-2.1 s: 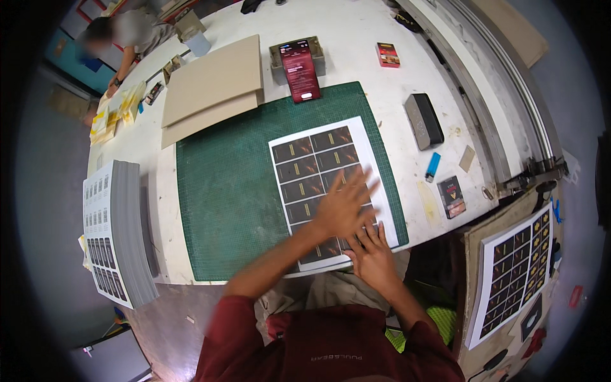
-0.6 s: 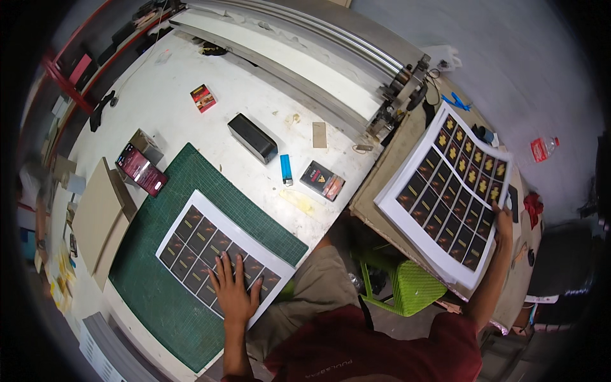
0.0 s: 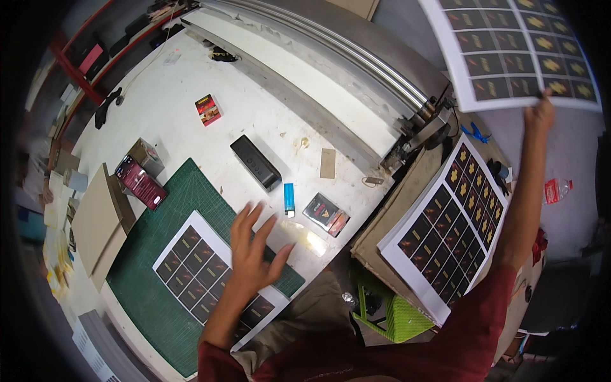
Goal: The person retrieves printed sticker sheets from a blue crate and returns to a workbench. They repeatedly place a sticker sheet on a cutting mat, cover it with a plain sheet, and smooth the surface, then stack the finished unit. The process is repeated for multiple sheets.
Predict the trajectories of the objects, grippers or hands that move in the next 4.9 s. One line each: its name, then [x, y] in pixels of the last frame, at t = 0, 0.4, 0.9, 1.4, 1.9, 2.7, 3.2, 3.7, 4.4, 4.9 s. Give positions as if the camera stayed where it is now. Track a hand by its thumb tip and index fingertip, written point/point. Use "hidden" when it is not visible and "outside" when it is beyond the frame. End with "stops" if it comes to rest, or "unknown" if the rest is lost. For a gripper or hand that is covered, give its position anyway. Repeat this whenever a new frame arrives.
printed sticker sheet: [516, 43] [404, 24] [315, 92] [223, 204] [171, 308] [204, 301] [203, 298] [197, 304] stops
tan cardboard sheet: [95, 218] [95, 218] [95, 218] [95, 218] [95, 218] [95, 218] [95, 218] [95, 218] [97, 209] [166, 231]
left hand: [287, 246]/[275, 218] [348, 97]/[337, 97] [273, 145]/[271, 139] [142, 322]/[155, 295] [170, 374]/[154, 361] [174, 349]/[170, 340] [175, 347]/[171, 340] [178, 348]/[173, 341] [172, 358]/[157, 355] [182, 356]/[168, 352]
right hand: [548, 89]/[536, 87] [445, 35]/[439, 38] [444, 82]/[456, 71] [363, 156]/[347, 139] [156, 215]/[144, 192] [188, 235]/[172, 224] [180, 235]/[163, 226] [117, 223]/[107, 215] [126, 218]/[115, 209] [189, 212]/[187, 175]

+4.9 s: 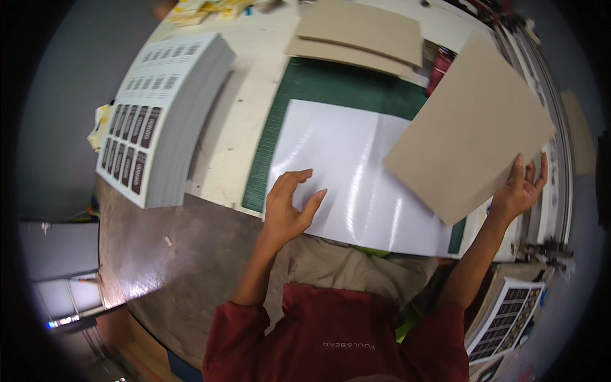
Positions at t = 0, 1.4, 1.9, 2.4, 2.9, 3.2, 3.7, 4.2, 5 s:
printed sticker sheet: [361, 174] [361, 174] [361, 174] [361, 174] [357, 178] [412, 184] [414, 178] stops
printed sticker sheet: [506, 317] [506, 317] [506, 317] [506, 317] [506, 317] [506, 317] [506, 317] [506, 317] [490, 321]
tan cardboard sheet: [470, 132] [413, 187] [414, 187] [410, 186] [411, 184] hidden hidden hidden hidden
left hand: [319, 191]/[311, 172] [371, 221]/[364, 183] [373, 219]/[378, 193] [359, 236]/[364, 194] [304, 208]/[258, 193] [400, 218]/[393, 167] [429, 188]/[421, 141] [430, 243]/[443, 215] [419, 239]/[435, 210]
right hand: [519, 159]/[536, 151] [451, 167]/[459, 154] [451, 167]/[459, 155] [400, 223]/[405, 210] [401, 225]/[404, 210] [485, 216]/[487, 204] [413, 244]/[420, 223] [421, 250]/[431, 239] [489, 351]/[475, 369]

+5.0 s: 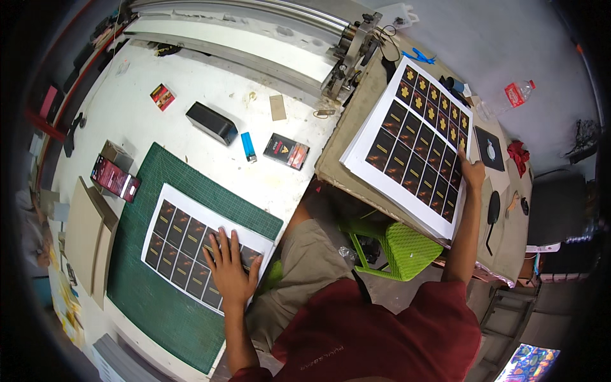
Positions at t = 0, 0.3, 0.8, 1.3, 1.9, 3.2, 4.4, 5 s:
printed sticker sheet: [418, 143] [421, 148] [479, 31] outside [227, 44] [187, 284] [191, 285] [184, 299]
tan cardboard sheet: [86, 234] [86, 234] [86, 234] [86, 234] [86, 234] [86, 234] [88, 239] [167, 212]
right hand: [457, 150]/[473, 166] [459, 152]/[471, 152] [528, 65]/[524, 65] outside [327, 28]/[329, 1] [131, 238]/[117, 233] [112, 237]/[105, 235] [155, 173]/[148, 143]

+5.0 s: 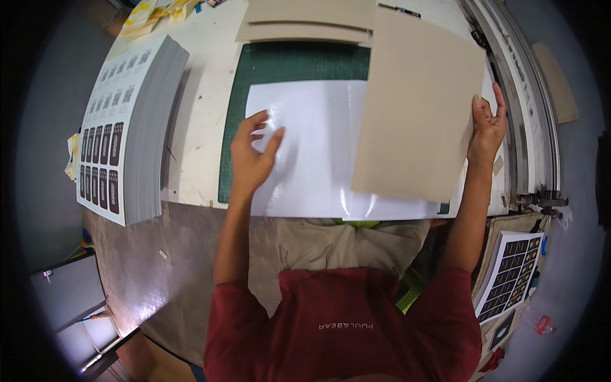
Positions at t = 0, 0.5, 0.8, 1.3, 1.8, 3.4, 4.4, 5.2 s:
printed sticker sheet: [339, 151] [339, 151] [339, 151] [339, 151] [339, 151] [345, 153] [385, 142] [385, 142]
printed sticker sheet: [511, 275] [511, 275] [511, 275] [511, 275] [511, 275] [511, 275] [511, 275] [497, 276]
tan cardboard sheet: [420, 107] [394, 147] [392, 148] [391, 148] [390, 147] [383, 149] hidden hidden
left hand: [281, 131]/[266, 114] [359, 192]/[350, 157] [358, 193]/[356, 161] [357, 193]/[353, 164] [359, 193]/[354, 163] [322, 144]/[304, 109] [427, 126]/[417, 91] [408, 204]/[420, 170]
right hand: [474, 100]/[484, 86] [431, 122]/[434, 111] [429, 121]/[432, 110] [428, 122]/[431, 111] [427, 122]/[430, 111] [404, 172]/[401, 153] [398, 207]/[403, 183] [499, 305]/[492, 322]

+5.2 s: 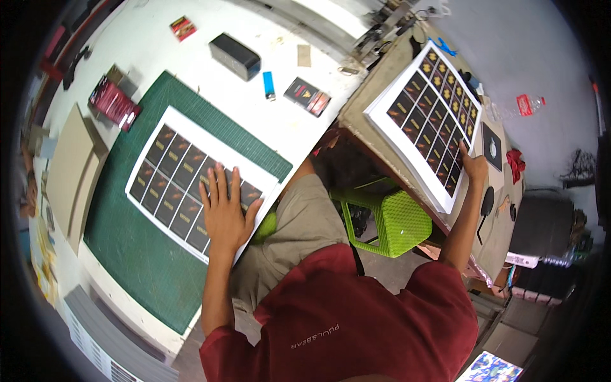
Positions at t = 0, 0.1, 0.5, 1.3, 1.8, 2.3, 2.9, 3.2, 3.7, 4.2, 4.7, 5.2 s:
printed sticker sheet: [432, 119] [433, 121] [424, 123] [516, 38] outside outside [128, 80] [117, 201] [173, 229] [173, 233] [174, 227] [174, 227]
tan cardboard sheet: [72, 172] [72, 172] [72, 172] [72, 172] [72, 172] [72, 172] [72, 172] [72, 172] [72, 172] [70, 173] [158, 172] [195, 176]
left hand: [258, 199]/[233, 168] [257, 200]/[232, 168] [250, 203]/[227, 171] [262, 139]/[242, 86] outside [253, 12]/[251, 14] [55, 282]/[46, 233] [114, 319]/[91, 299] [148, 283]/[141, 274] [152, 282]/[145, 273] [146, 286]/[132, 287] [202, 251]/[174, 238]
right hand: [461, 143]/[472, 159] [460, 145]/[464, 160] [465, 133]/[465, 148] [553, 81]/[550, 78] outside outside outside [104, 67]/[98, 62] [121, 157]/[107, 150] [88, 167]/[78, 164] [128, 118]/[124, 102] [203, 113]/[199, 103]

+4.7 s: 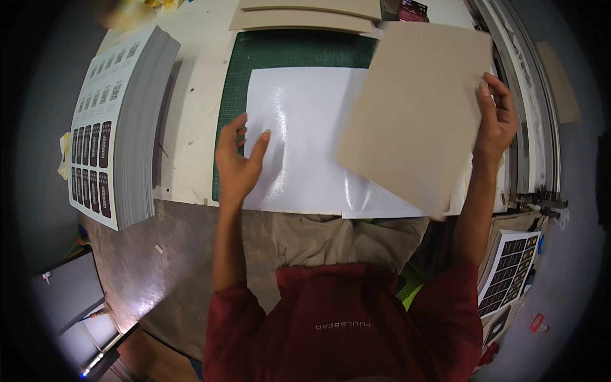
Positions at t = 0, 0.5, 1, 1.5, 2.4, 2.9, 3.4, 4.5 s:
tan cardboard sheet: [420, 113] [398, 138] [397, 138] [396, 138] [396, 139] [391, 140] stops
left hand: [268, 135]/[248, 116] [360, 183]/[353, 149] [363, 186]/[358, 153] [362, 186]/[356, 154] [363, 186]/[355, 155] [356, 182]/[351, 151] [291, 213]/[254, 181] [293, 196]/[228, 197]
right hand: [477, 86]/[479, 75] [441, 118]/[443, 109] [441, 119]/[442, 111] [440, 120]/[442, 113] [438, 121]/[440, 113] [402, 160]/[405, 146] [398, 161]/[402, 148] unknown

